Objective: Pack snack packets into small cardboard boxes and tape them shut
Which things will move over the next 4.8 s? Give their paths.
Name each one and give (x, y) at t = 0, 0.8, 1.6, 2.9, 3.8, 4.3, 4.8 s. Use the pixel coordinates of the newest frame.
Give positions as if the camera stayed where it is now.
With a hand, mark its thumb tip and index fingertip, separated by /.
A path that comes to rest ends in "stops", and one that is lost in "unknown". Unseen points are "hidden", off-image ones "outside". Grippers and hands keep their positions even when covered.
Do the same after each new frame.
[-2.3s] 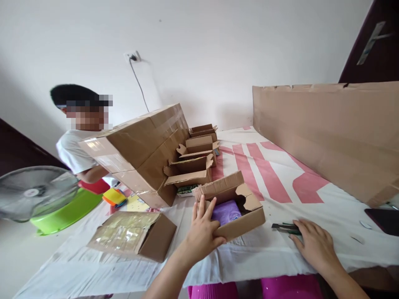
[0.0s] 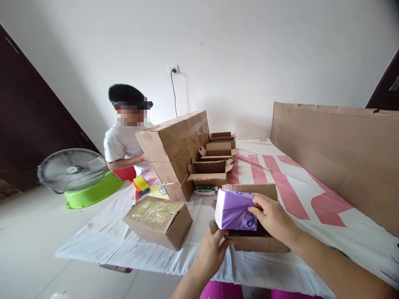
small cardboard box with yellow tape: (252, 224) (216, 198) (216, 198) (216, 198) (216, 198) (210, 190) (207, 183)
purple tissue pack: (236, 210) (278, 211) (264, 235) (262, 215) (220, 223) (216, 218) (214, 205)
left hand: (225, 239)/(227, 236) (232, 239)/(241, 227) (245, 233)/(241, 216) (255, 225)/(249, 216) (218, 232)/(216, 225) (210, 228)/(209, 213) (209, 211)/(207, 200)
right hand: (252, 206)/(257, 211) (294, 214)/(298, 224) (276, 242)/(279, 231) (275, 219)/(273, 209) (232, 229)/(235, 208) (231, 242)/(230, 214) (234, 239)/(229, 223)

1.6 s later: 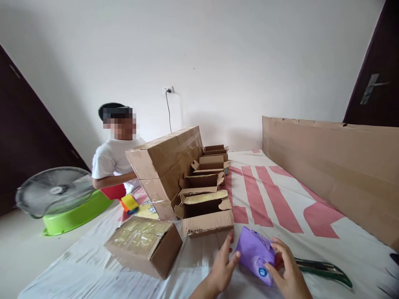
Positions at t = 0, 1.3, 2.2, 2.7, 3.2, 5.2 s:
small cardboard box with yellow tape: (206, 213) (206, 213) (206, 213) (199, 206) (198, 199) (201, 188)
purple tissue pack: (256, 253) (254, 230) (211, 242) (207, 237) (205, 222) (206, 205)
left hand: (237, 252)/(233, 233) (248, 241)/(242, 232) (209, 253)/(206, 245) (201, 249)/(200, 232) (201, 229)/(198, 216) (116, 244)/(118, 248)
right hand: (269, 261)/(272, 247) (268, 234)/(266, 223) (224, 249)/(227, 223) (223, 263)/(222, 231) (227, 259)/(222, 241) (227, 246)/(225, 239)

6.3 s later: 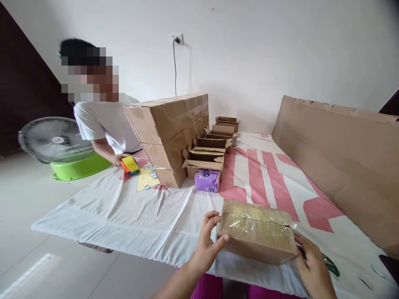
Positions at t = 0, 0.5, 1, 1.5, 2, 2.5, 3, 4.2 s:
green utility knife: (319, 258) (287, 240) (253, 219) (215, 215) (295, 231) (312, 248) (311, 261) (311, 261)
left hand: (227, 234)/(223, 222) (226, 239)/(226, 223) (225, 252)/(219, 230) (222, 244)/(227, 236) (222, 241)/(228, 235) (223, 241)/(229, 235) (219, 245)/(218, 228) (229, 258)/(235, 248)

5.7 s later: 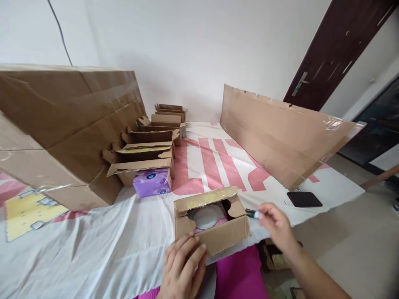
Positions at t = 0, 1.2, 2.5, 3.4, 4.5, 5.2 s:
small white label sticker: (256, 214) (249, 198) (258, 206) (291, 204) (286, 218) (286, 218)
left hand: (200, 255)/(206, 251) (207, 239)/(213, 226) (181, 231)/(191, 228) (180, 211)/(170, 192) (175, 224)/(179, 197) (177, 223)/(177, 201)
right hand: (259, 213)/(259, 212) (256, 198)/(254, 198) (259, 203)/(259, 205) (289, 202)/(288, 201) (201, 252)/(199, 230) (221, 207)/(217, 190)

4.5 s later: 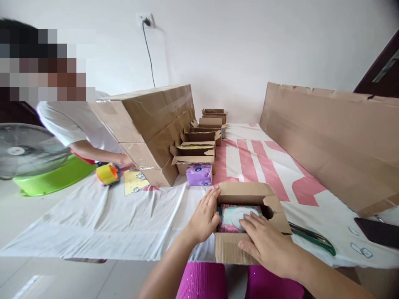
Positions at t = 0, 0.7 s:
right hand: (239, 246)/(237, 226) (260, 210)/(256, 192)

